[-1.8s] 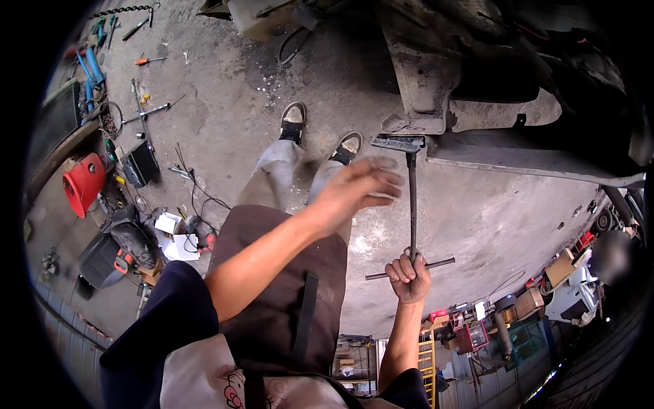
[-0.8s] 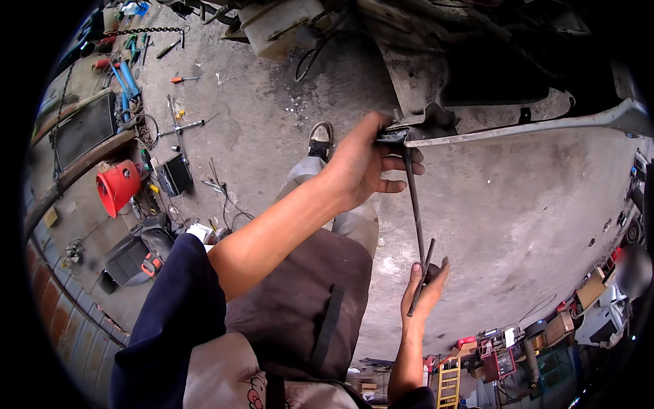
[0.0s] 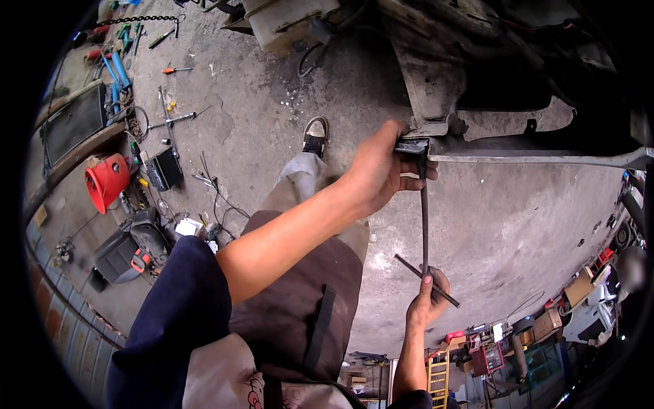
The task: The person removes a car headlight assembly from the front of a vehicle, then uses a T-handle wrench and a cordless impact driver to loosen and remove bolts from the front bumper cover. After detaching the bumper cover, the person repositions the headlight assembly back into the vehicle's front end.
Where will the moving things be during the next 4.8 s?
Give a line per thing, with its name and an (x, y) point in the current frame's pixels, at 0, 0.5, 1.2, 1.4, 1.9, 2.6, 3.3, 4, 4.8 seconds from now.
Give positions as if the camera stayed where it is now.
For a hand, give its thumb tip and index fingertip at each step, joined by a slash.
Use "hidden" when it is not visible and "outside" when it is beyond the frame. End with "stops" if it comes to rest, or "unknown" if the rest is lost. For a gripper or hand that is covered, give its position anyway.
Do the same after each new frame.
T-handle socket wrench: (425, 225) (403, 224) (413, 217) (403, 216) (407, 226) (421, 219) (426, 226) (423, 220) (421, 215)
black plastic bumper bracket: (411, 146) (400, 143) (400, 141) (399, 139) (406, 145) stops
left hand: (400, 123)/(429, 141) (396, 125)/(417, 140) (396, 122)/(420, 133) (396, 120)/(417, 134) (401, 125)/(425, 140) (401, 125)/(430, 138) (422, 196)/(428, 195) (372, 156)/(355, 156) (435, 233)/(433, 249)
right hand: (425, 277)/(432, 270) (420, 275)/(407, 260) (411, 264)/(419, 259) (411, 261)/(415, 255) (430, 272)/(452, 266) (430, 268)/(428, 268) (425, 270)/(441, 255) (432, 257)/(430, 251) (431, 269)/(416, 267)

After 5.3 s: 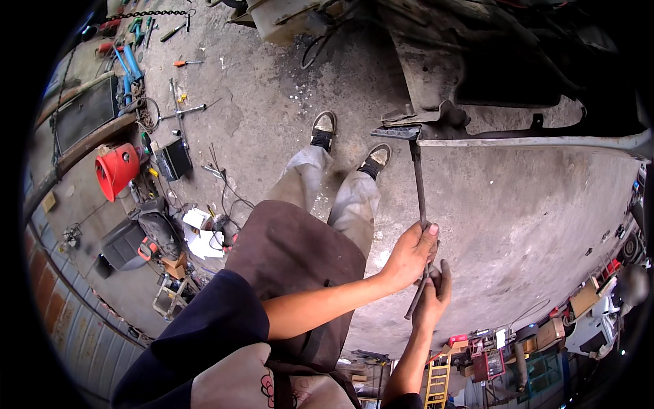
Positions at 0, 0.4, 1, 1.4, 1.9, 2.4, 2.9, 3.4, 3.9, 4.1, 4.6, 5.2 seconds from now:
T-handle socket wrench: (422, 211) (427, 209) (425, 211) (430, 213) (426, 210) (419, 207) (414, 209) (409, 215) (410, 224) (410, 225) (408, 231) (408, 232)
left hand: (435, 223)/(430, 244) (440, 224)/(433, 241) (437, 222)/(429, 243) (442, 228)/(431, 247) (432, 223)/(427, 243) (429, 218)/(422, 236) (422, 216)/(416, 239) (411, 212)/(412, 241) (391, 184)/(409, 201) (363, 111)/(380, 112) (403, 134)/(402, 120) (411, 137)/(403, 124)
right hand: (429, 276)/(444, 262) (420, 270)/(422, 250) (443, 287)/(410, 285) (433, 292)/(423, 273) (414, 263)/(416, 259) (396, 285)/(405, 260) (432, 269)/(439, 258) (385, 294)/(397, 276) (403, 277)/(384, 270) (401, 277)/(383, 271) (395, 278)/(378, 276) (398, 272)/(380, 271)

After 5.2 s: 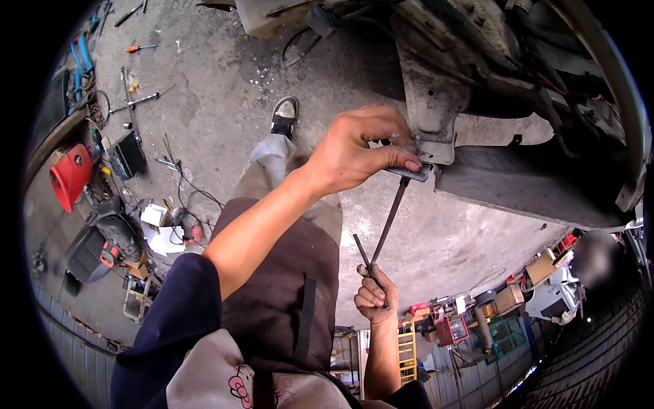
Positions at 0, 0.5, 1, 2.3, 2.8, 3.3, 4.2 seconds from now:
T-handle socket wrench: (385, 231) (393, 234) (392, 231) (387, 215) (364, 205) (386, 213) (395, 211)
black plastic bumper bracket: (408, 171) (407, 173) (404, 168) (404, 158) (395, 151) stops
left hand: (413, 168)/(405, 152) (407, 157)/(403, 152) (401, 142)/(398, 127) (392, 141)/(392, 158) (388, 135)/(394, 158) (393, 137)/(423, 177) (395, 140)/(426, 168)
right hand: (379, 267)/(363, 269) (387, 266)/(375, 262) (391, 261)/(382, 263) (388, 263)/(384, 257) (367, 251)/(368, 250) (402, 265)/(393, 248) (405, 269)/(416, 255)

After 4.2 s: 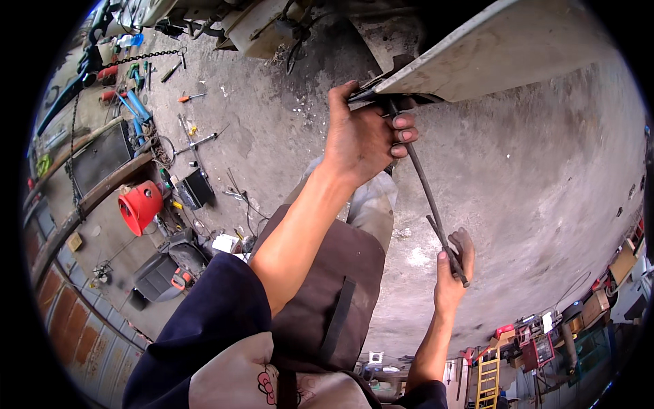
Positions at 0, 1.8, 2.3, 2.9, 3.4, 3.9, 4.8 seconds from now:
T-handle socket wrench: (426, 186) (427, 184) (432, 177) (433, 175) (430, 176) (431, 175) (415, 198)
left hand: (353, 80)/(407, 103) (358, 74)/(414, 103) (357, 77)/(418, 106) (355, 81)/(417, 104) (352, 82)/(417, 106) (352, 82)/(417, 106) (345, 80)/(393, 101)
right hand: (449, 252)/(461, 236) (454, 248)/(432, 235) (441, 232)/(447, 221) (442, 239)/(440, 217) (447, 237)/(449, 222) (436, 240)/(445, 223) (443, 245)/(436, 233)

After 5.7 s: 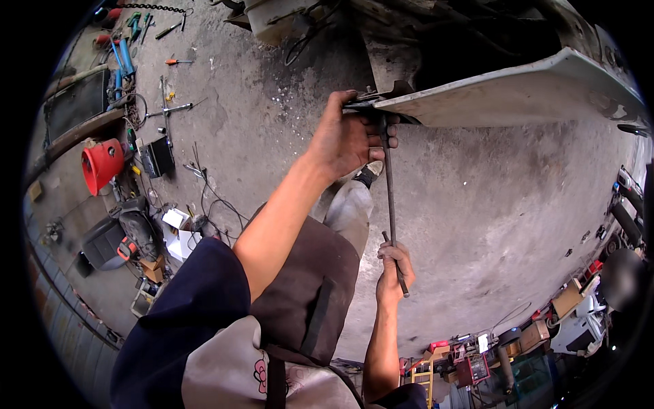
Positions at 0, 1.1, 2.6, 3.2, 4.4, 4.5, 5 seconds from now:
T-handle socket wrench: (390, 198) (405, 194) (400, 181) (390, 179) (389, 197) (376, 193) (254, 158)
left hand: (352, 89)/(396, 118) (360, 94)/(401, 115) (357, 91)/(395, 115) (352, 88)/(388, 114) (339, 91)/(373, 119) (310, 109)/(340, 122) (247, 198)/(242, 201)
right hand: (387, 254)/(384, 252) (412, 243)/(415, 242) (397, 240)/(406, 221) (392, 237)/(389, 229) (381, 268)/(378, 256) (376, 265)/(372, 253) (252, 163)/(254, 158)

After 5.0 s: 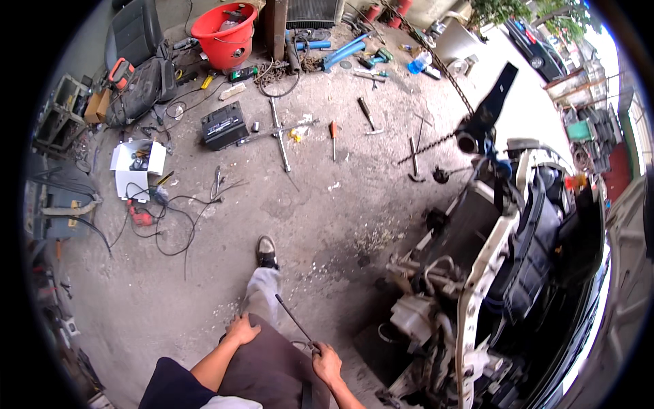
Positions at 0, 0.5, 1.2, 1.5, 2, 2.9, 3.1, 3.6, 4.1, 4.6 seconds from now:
T-handle socket wrench: (300, 327) (351, 151) (330, 86) (330, 92) (330, 92) (330, 92) (330, 92) (330, 92) hidden hidden
teal cordless impact driver: (375, 59) (375, 59) (375, 59) (375, 59) (376, 63) (364, 48) (375, 58) (374, 66) (331, 96) (243, 178)
left hand: (261, 328)/(245, 312) (270, 222)/(257, 218) (311, 90)/(310, 88) (295, 83)/(294, 79) (290, 94)/(289, 92) (341, 78)/(341, 77) (312, 92)/(312, 97) (287, 102)/(284, 103) (281, 121)/(274, 125) (274, 146)/(269, 157)
right hand: (316, 351)/(314, 344) (357, 167)/(354, 168) (352, 90)/(348, 90) (358, 78)/(356, 78) (371, 59)/(375, 60) (350, 67)/(350, 67) (378, 63)/(375, 58) (377, 68)/(374, 61) (302, 101)/(292, 100) (251, 173)/(241, 179)

